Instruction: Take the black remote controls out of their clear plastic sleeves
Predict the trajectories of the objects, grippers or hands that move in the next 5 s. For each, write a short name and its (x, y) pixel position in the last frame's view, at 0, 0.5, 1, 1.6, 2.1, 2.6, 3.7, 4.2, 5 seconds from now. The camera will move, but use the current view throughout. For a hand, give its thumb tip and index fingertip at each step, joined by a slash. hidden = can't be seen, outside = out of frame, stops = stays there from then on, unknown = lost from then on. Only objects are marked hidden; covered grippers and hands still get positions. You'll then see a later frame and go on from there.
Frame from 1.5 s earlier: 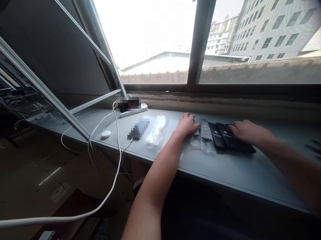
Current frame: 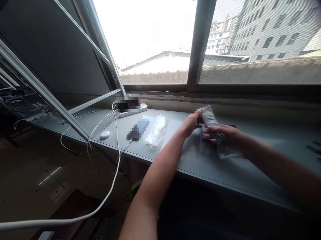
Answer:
black remote control: (214, 129) (213, 130) (213, 130) (214, 131) (216, 131) (217, 132) stops
clear plastic sleeve: (215, 131) (215, 133) (214, 131) (214, 131) (216, 130) (215, 130) (211, 125) (208, 123) (197, 115)
left hand: (203, 109)/(207, 116) (206, 108)/(212, 114) (206, 107)/(216, 115) (206, 108)/(215, 116) (210, 109)/(210, 117) (211, 111)/(216, 120) (212, 113)/(216, 121) (212, 112)/(215, 120) (204, 107)/(209, 112)
right hand: (207, 130)/(209, 127) (204, 131)/(207, 135) (203, 132)/(207, 135) (206, 130)/(208, 134) (208, 129)/(209, 133) (208, 129)/(209, 129) (209, 128)/(207, 128) unknown

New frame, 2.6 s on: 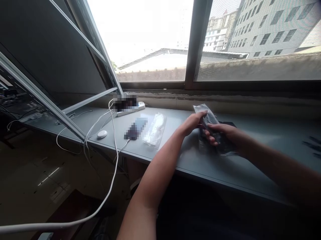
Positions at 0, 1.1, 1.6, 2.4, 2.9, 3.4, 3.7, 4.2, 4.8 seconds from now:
black remote control: (215, 130) (217, 132) (217, 132) (216, 130) (224, 125) (220, 126) (219, 126) (222, 124) (226, 124)
clear plastic sleeve: (213, 128) (209, 123) (206, 120) (195, 112) (179, 105) (193, 111) (188, 111) (193, 107) (188, 110)
left hand: (209, 109)/(214, 117) (209, 110)/(214, 119) (210, 110)/(213, 117) (202, 104)/(207, 110) (176, 100)/(180, 95) (192, 102)/(200, 102) (173, 101)/(179, 99) (191, 107)/(190, 104) (182, 105)/(181, 98)

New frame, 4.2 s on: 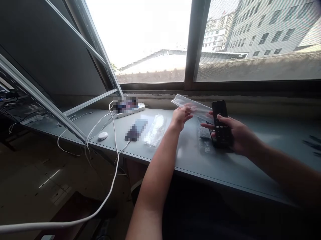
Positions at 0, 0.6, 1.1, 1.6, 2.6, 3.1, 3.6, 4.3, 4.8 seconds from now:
clear plastic sleeve: (193, 107) (188, 111) (197, 120) (199, 120) (202, 121) (203, 120) (205, 118) (199, 121) (203, 121)
left hand: (191, 108)/(190, 104) (182, 106)/(181, 99) (194, 106)/(202, 106) (196, 113)/(196, 110) (201, 109)/(204, 101) (199, 113)/(199, 108) (205, 115)/(208, 106) (194, 114)/(198, 104) (201, 107)/(202, 107)
right hand: (216, 118)/(210, 113) (221, 115)/(216, 114) (213, 121)/(205, 124) (216, 118)/(206, 121) (218, 115)/(210, 122) (220, 114)/(208, 119) (217, 116)/(210, 122) (214, 118)/(206, 125) (217, 116)/(207, 120)

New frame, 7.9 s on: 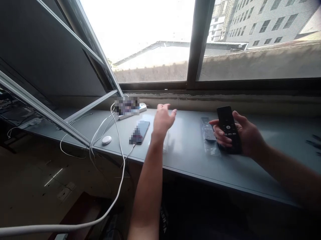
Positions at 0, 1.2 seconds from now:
black remote control: (229, 130) (223, 123)
left hand: (174, 109)/(171, 105) (209, 121)/(200, 111)
right hand: (230, 112)/(214, 121) (223, 119)/(218, 115)

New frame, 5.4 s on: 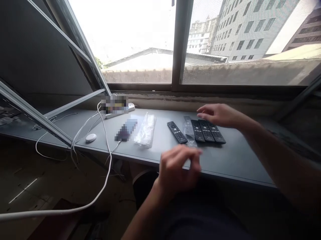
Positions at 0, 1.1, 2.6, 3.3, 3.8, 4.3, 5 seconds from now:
black remote control: (189, 129) (185, 132) (183, 124) (190, 128) stops
clear plastic sleeve: (190, 131) (185, 134) (184, 126) (192, 132) (191, 130) (191, 129) (190, 128)
left hand: (196, 160)/(202, 159) (181, 119)/(182, 119) (175, 109)/(172, 109) (182, 108)/(189, 112) (182, 106)/(190, 111) stops
right hand: (198, 116)/(196, 114) (185, 132)/(185, 129) (188, 124)/(187, 119) (185, 127)/(184, 128) (186, 125)/(185, 127) (186, 126)/(185, 127) (185, 128)/(184, 129)

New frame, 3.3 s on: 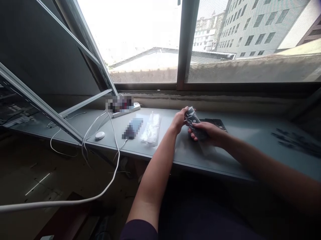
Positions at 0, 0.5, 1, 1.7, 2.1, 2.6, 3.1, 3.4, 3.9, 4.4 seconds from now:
clear plastic sleeve: (198, 130) (198, 129) (197, 127) (196, 126) (195, 124) (197, 123) (196, 122) (193, 120) (191, 117) (191, 115)

